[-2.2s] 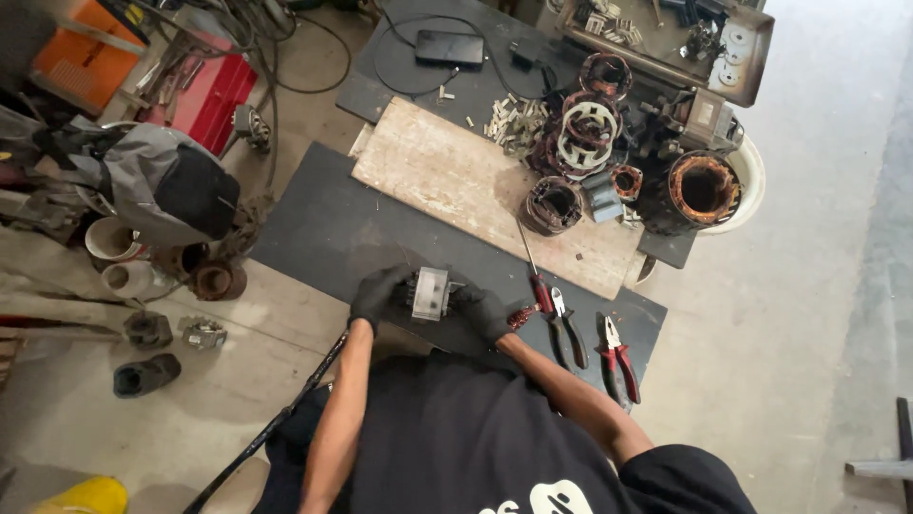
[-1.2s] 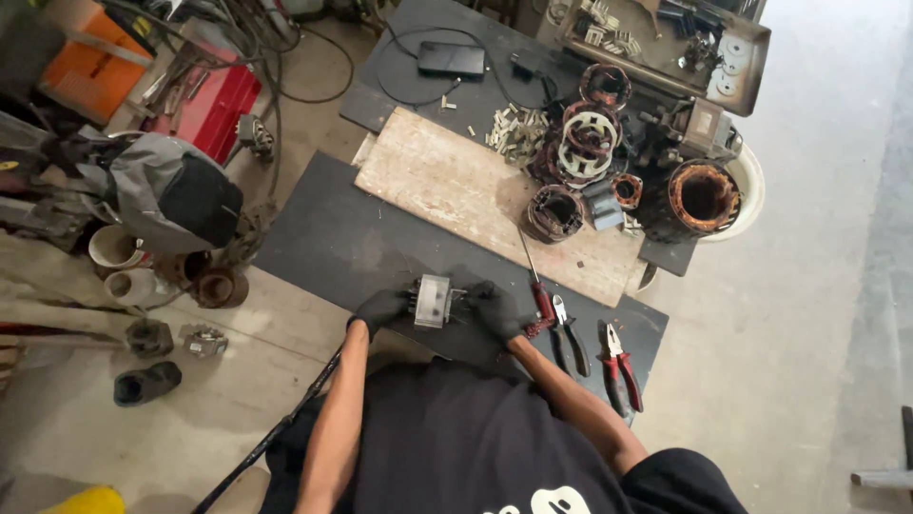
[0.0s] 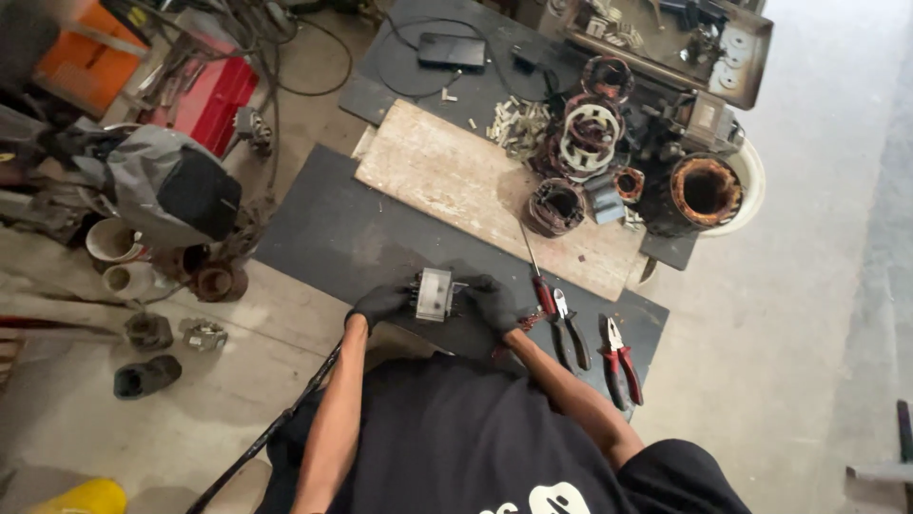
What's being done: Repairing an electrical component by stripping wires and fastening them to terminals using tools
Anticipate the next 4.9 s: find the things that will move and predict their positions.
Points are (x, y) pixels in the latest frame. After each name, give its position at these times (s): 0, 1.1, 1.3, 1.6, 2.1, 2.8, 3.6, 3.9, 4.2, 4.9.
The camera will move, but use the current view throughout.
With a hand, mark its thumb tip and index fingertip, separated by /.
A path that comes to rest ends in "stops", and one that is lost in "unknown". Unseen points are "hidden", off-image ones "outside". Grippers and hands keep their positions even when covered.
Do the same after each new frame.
left hand: (413, 293)/(412, 290) (409, 297)/(409, 290) (416, 296)/(419, 297) (420, 265)/(415, 268) (409, 290)/(411, 291) (419, 304)/(426, 290) (409, 271)/(409, 280) (406, 261)/(405, 270) (426, 266)/(421, 272) (415, 273)/(409, 271)
right hand: (458, 286)/(464, 281) (459, 287)/(460, 278) (461, 290)/(469, 289) (456, 300)/(461, 294) (459, 293)/(465, 277) (469, 287)/(474, 283) (461, 291)/(463, 287) (447, 304)/(448, 292) (445, 309)/(447, 298) (432, 308)/(428, 294)

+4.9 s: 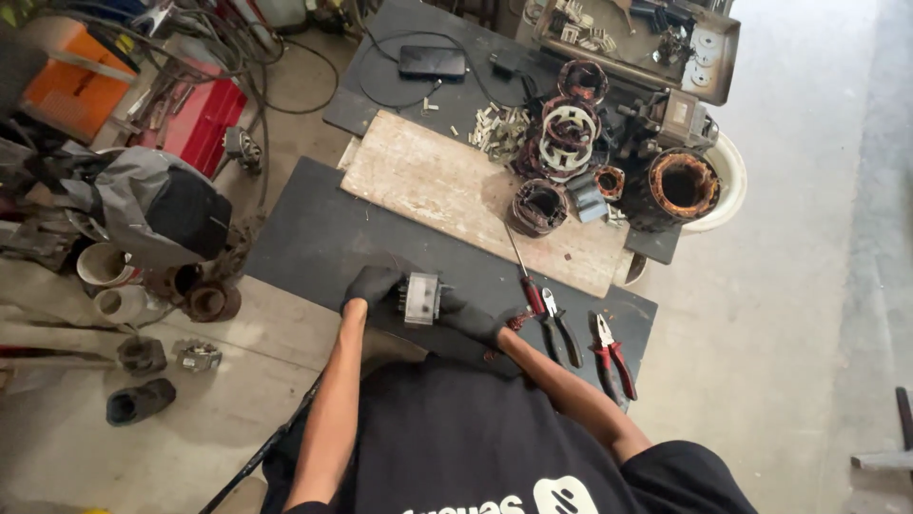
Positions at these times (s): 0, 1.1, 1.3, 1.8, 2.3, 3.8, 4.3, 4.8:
right hand: (425, 314)/(422, 301) (454, 292)/(457, 288) (459, 305)/(459, 303) (443, 298)/(449, 293) (451, 288)/(452, 283) (431, 299)/(434, 300) (436, 319)/(436, 320) (442, 315)/(442, 307)

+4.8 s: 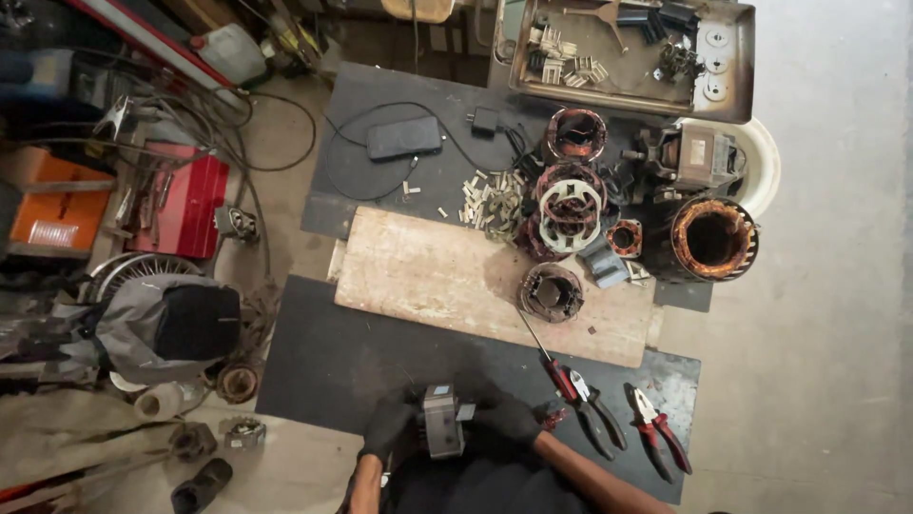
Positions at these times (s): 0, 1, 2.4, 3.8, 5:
small grey metal motor stator: (442, 423) (450, 393) (445, 398) (445, 386) (443, 385)
left hand: (417, 413)/(428, 398) (425, 393)/(425, 386) (420, 399)/(421, 386) (407, 380)/(414, 378) (426, 389)/(425, 365)
right hand: (470, 414)/(467, 399) (460, 403)/(456, 382) (462, 398)/(463, 388) (460, 385)/(457, 364) (486, 416)/(472, 390)

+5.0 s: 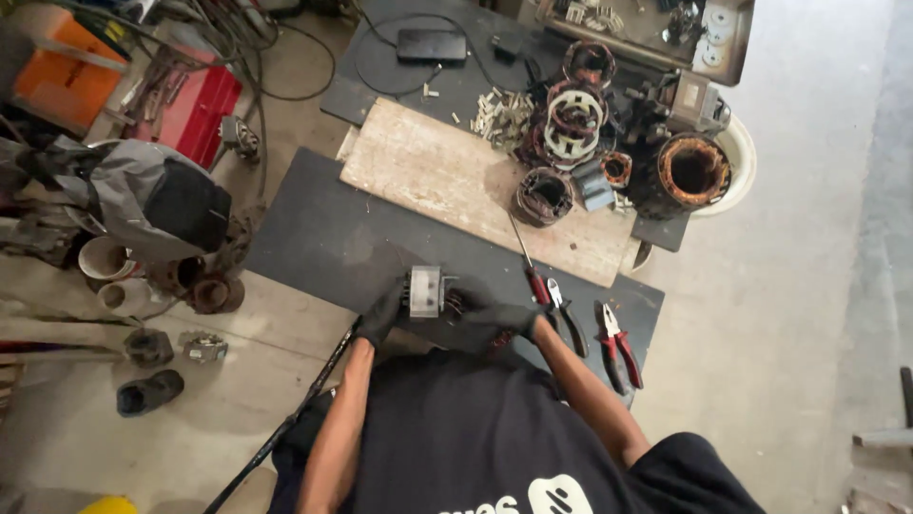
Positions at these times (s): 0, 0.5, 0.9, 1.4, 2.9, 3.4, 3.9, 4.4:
bundle of copper wire scraps: (502, 337) (527, 330) (541, 329) stops
left hand: (408, 287)/(410, 268) (404, 274)/(406, 277) (379, 270)/(381, 275) (397, 270)/(397, 273) (394, 277)/(395, 279) (419, 265)/(409, 274) (407, 289)/(406, 285) (393, 282)/(390, 278)
right hand: (466, 295)/(455, 278) (512, 285)/(507, 274) (509, 319)/(522, 259) (467, 305)/(466, 300) (453, 290)/(456, 286) (444, 288)/(444, 284) (460, 279)/(460, 267) (453, 293)/(456, 290)

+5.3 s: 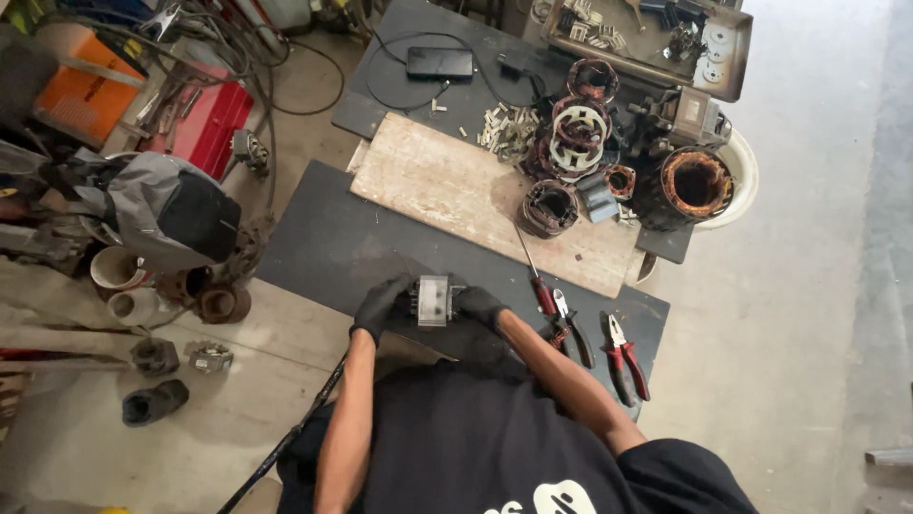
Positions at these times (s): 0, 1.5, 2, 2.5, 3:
left hand: (418, 275)/(412, 277) (416, 302)/(417, 302) (414, 304)/(418, 292) (417, 279)/(411, 279) (447, 261)/(441, 284)
right hand: (456, 314)/(457, 308) (467, 287)/(466, 283) (461, 292)/(463, 285) (466, 301)/(465, 299) (469, 302)/(467, 305)

